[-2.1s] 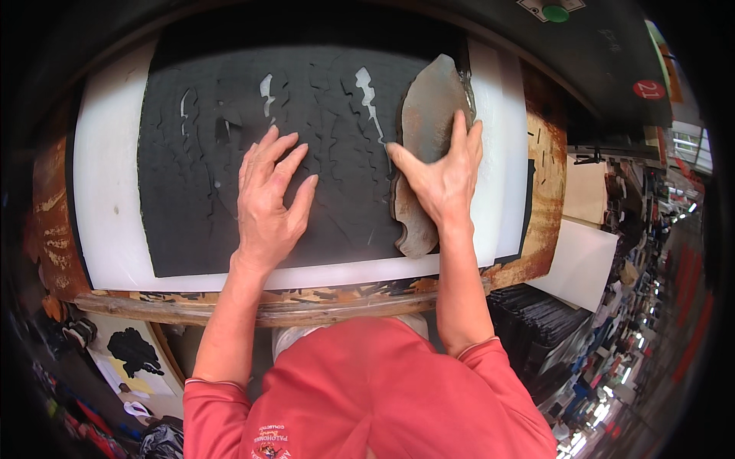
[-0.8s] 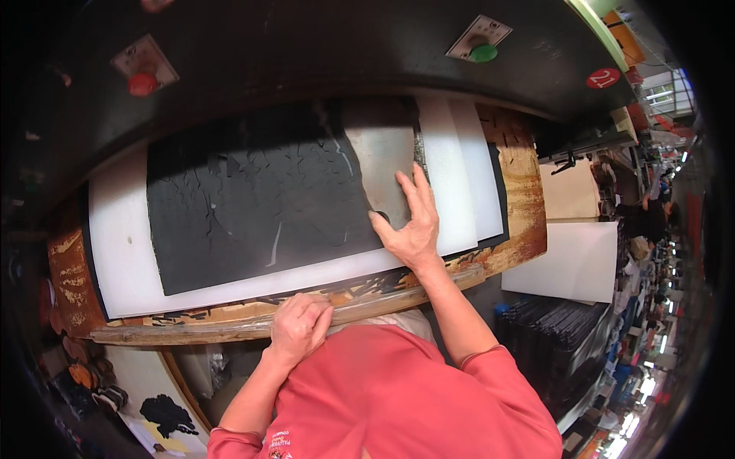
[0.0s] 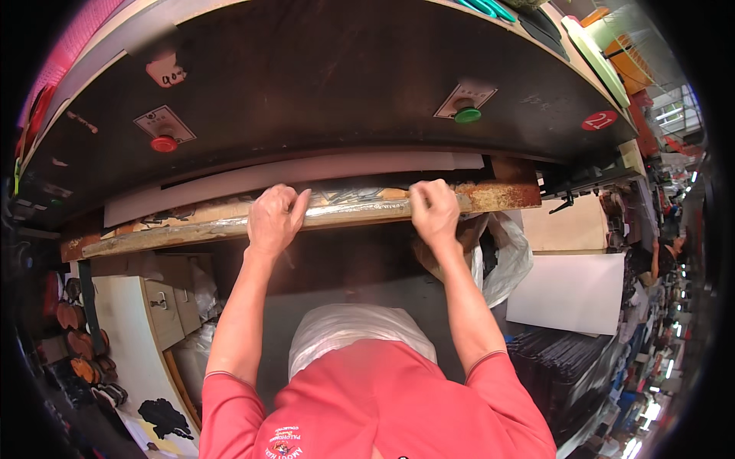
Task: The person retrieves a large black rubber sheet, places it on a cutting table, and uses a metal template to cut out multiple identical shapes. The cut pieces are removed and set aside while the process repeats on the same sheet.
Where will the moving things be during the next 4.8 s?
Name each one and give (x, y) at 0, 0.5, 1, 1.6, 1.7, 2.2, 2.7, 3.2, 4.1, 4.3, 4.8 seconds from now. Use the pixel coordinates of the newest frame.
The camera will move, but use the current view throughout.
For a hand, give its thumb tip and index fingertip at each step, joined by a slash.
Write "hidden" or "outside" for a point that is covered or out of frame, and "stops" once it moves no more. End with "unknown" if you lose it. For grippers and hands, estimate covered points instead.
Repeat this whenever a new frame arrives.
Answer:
metal cutting die template: hidden hidden (376, 170) (398, 211) (400, 206) (421, 205) (436, 204) (431, 208) (460, 233) stops
bunch of cut black rubber pieces: hidden hidden hidden hidden hidden hidden (425, 169) (406, 174) (379, 208) (371, 198) (371, 207)
sliding wooden press table with white cutting board: (327, 204) (317, 208) (308, 259) (319, 346) stops
left hand: (302, 195)/(290, 207) (300, 197)/(286, 207) (308, 255)/(297, 264) (342, 244)/(344, 226) (346, 209)/(345, 188) (370, 174)/(359, 158) (365, 125)/(377, 136) (391, 134)/(399, 148) (366, 196)/(372, 191) (358, 202)/(362, 192) (370, 225)/(377, 220)
right hand: (412, 183)/(416, 183) (402, 188)/(405, 193) (409, 236)/(413, 240) (368, 215)/(406, 175) (371, 211)/(407, 173) (415, 210)/(425, 173) (441, 213)/(438, 176) (437, 219)/(438, 178) (373, 226)/(381, 188) (378, 219)/(374, 203) (381, 230)/(376, 226)

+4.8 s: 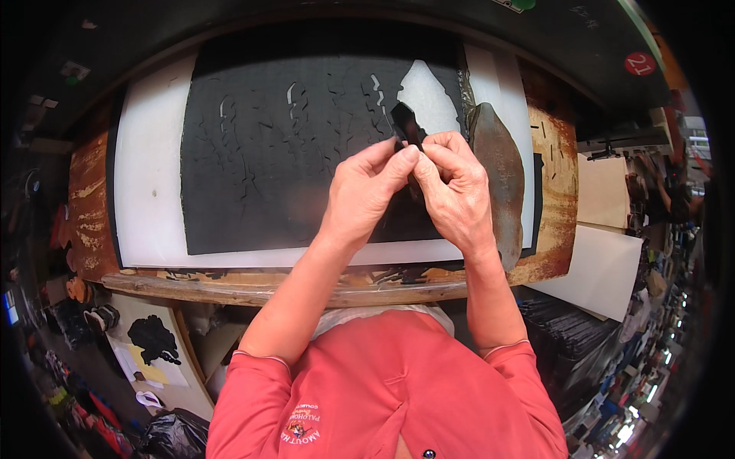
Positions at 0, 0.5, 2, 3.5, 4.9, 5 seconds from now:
large black rubber sheet: (316, 143) (316, 143) (316, 143) (282, 143) (254, 135) (254, 135)
bunch of cut black rubber pieces: (408, 129) (474, 113) (470, 41) (226, 190) (232, 161) (232, 161)
left hand: (405, 148)/(413, 144) (363, 142)/(383, 147) (261, 191)/(244, 172) (212, 221)/(221, 204) (232, 194)/(222, 177) (232, 196)/(224, 179)
right hand: (418, 155)/(411, 150) (473, 139)/(468, 133) (490, 43)/(488, 46) (228, 220)/(236, 193) (244, 190)/(254, 193) (244, 197)/(249, 195)

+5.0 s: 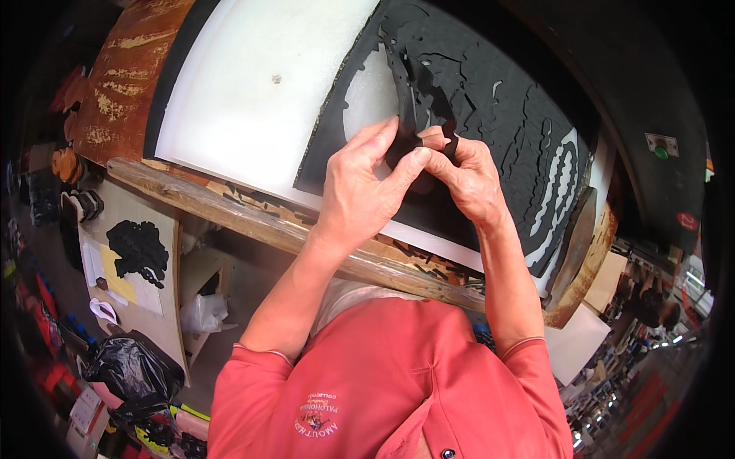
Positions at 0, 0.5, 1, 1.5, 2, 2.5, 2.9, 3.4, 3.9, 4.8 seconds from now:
large black rubber sheet: (469, 120) (469, 120) (469, 120) (469, 120) (471, 147) (494, 155) (488, 147) (489, 145) (483, 160) (483, 160)
bunch of cut black rubber pieces: (423, 109) (418, 104) (408, 113) (405, 109) (444, 95) (574, 104) (543, 107) (663, 193) (501, 174) (487, 171)
left hand: (413, 149)/(397, 119) (386, 138)/(391, 131) (382, 135)/(398, 137) (393, 144)/(393, 144) (350, 132)/(352, 132) (295, 118)/(308, 121) (411, 111)/(419, 73) (427, 96)/(433, 66) (450, 220)/(443, 176) (447, 174)/(448, 158)
right hand: (415, 155)/(410, 153) (422, 150)/(419, 144) (402, 156)/(416, 120) (422, 158)/(414, 139) (478, 118)/(473, 111) (596, 129)/(590, 134) (547, 131)/(541, 133) (662, 199)/(658, 197) (494, 217)/(503, 200) (479, 211)/(485, 206)

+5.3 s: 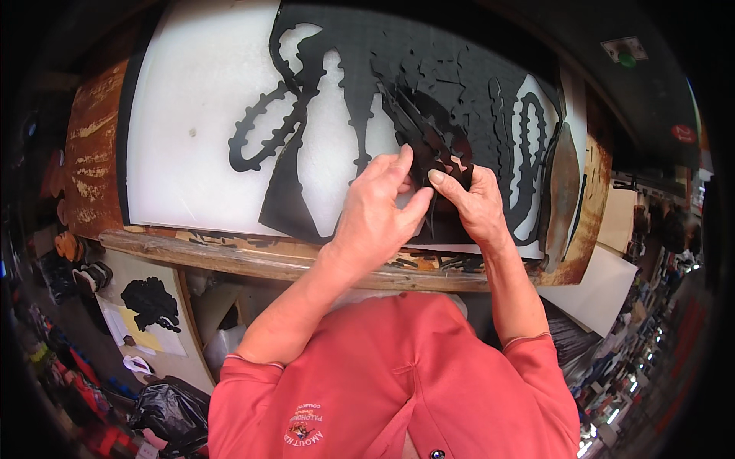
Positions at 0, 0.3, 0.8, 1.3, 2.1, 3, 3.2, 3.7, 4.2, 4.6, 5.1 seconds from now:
large black rubber sheet: (396, 115) (388, 115) (401, 116) (401, 116) (401, 116) (434, 98) (440, 102) (442, 109) stops
bunch of cut black rubber pieces: (427, 132) (448, 131) (410, 137) (417, 136) (441, 122) (587, 102) (543, 120) (495, 120) (494, 118) (496, 113) (505, 113)
left hand: (423, 193)/(408, 149) (391, 187)/(388, 153) (405, 185)/(400, 162) (411, 176)/(406, 175) (441, 160)/(434, 155) (407, 130)/(399, 123) (410, 135)/(391, 104) (473, 176)/(448, 144) (464, 148)/(460, 148) (468, 146)/(466, 136) (508, 165)/(482, 137)
right hand: (430, 177)/(429, 177) (455, 160)/(449, 158) (419, 184)/(426, 162) (422, 186)/(429, 166) (452, 147)/(455, 146) (597, 110)/(601, 113) (543, 142)/(549, 140) (507, 161)/(509, 157) (495, 169)/(503, 164) (498, 160)/(495, 154) (509, 148)/(500, 156)

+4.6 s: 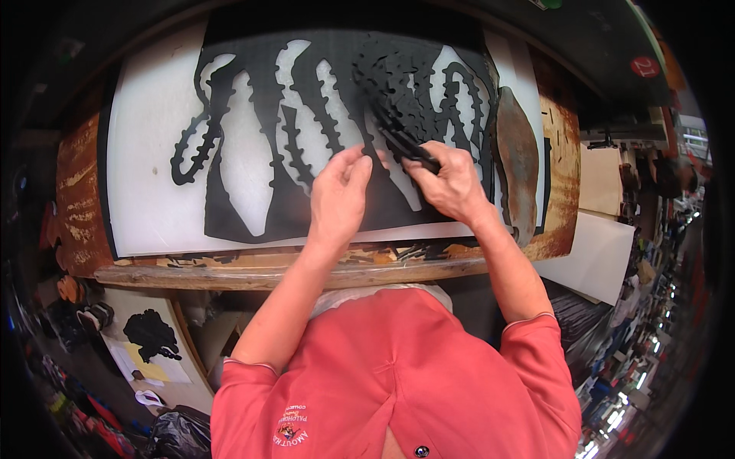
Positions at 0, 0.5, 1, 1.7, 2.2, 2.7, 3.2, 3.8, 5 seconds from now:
large black rubber sheet: (345, 126) (345, 126) (346, 125) (345, 114) (339, 107) (299, 115) stops
bunch of cut black rubber pieces: (400, 115) (409, 113) (407, 96) (423, 96) (579, 69) (442, 125) (372, 131) (317, 166) (153, 333)
left hand: (365, 161)/(369, 149) (417, 168)/(389, 144) (382, 160)/(378, 144) (349, 154)/(347, 131) (342, 158)/(338, 129) (424, 173)/(444, 104) (355, 151)/(357, 116) (292, 169)/(305, 151) (151, 332)/(151, 325)
right hand: (408, 164)/(408, 157) (418, 149)/(413, 158) (432, 148)/(434, 141) (439, 127)/(439, 134) (608, 81)/(603, 87) (444, 124)/(439, 151) (377, 160)/(433, 111) (313, 126)/(313, 112) (163, 325)/(164, 319)

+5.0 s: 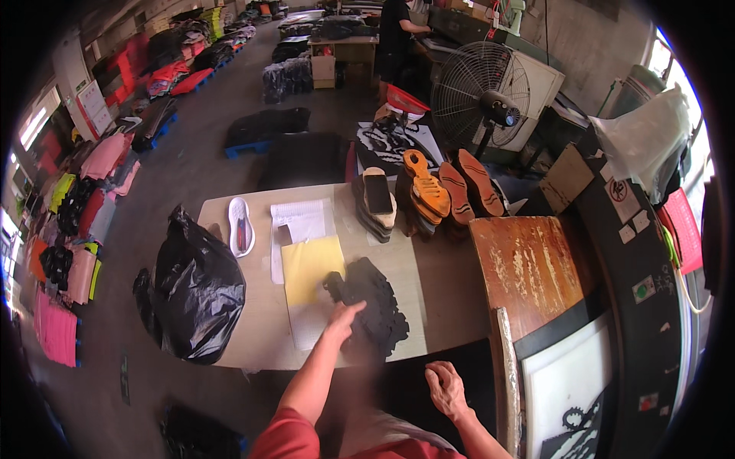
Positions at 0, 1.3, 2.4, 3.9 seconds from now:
large black rubber sheet: (580, 438) (580, 438) outside outside
bunch of cut black rubber pieces: (350, 293) (382, 319) stops
left hand: (364, 302)/(365, 298) outside outside (549, 438)/(571, 423)
right hand: (428, 373)/(427, 367) outside outside outside

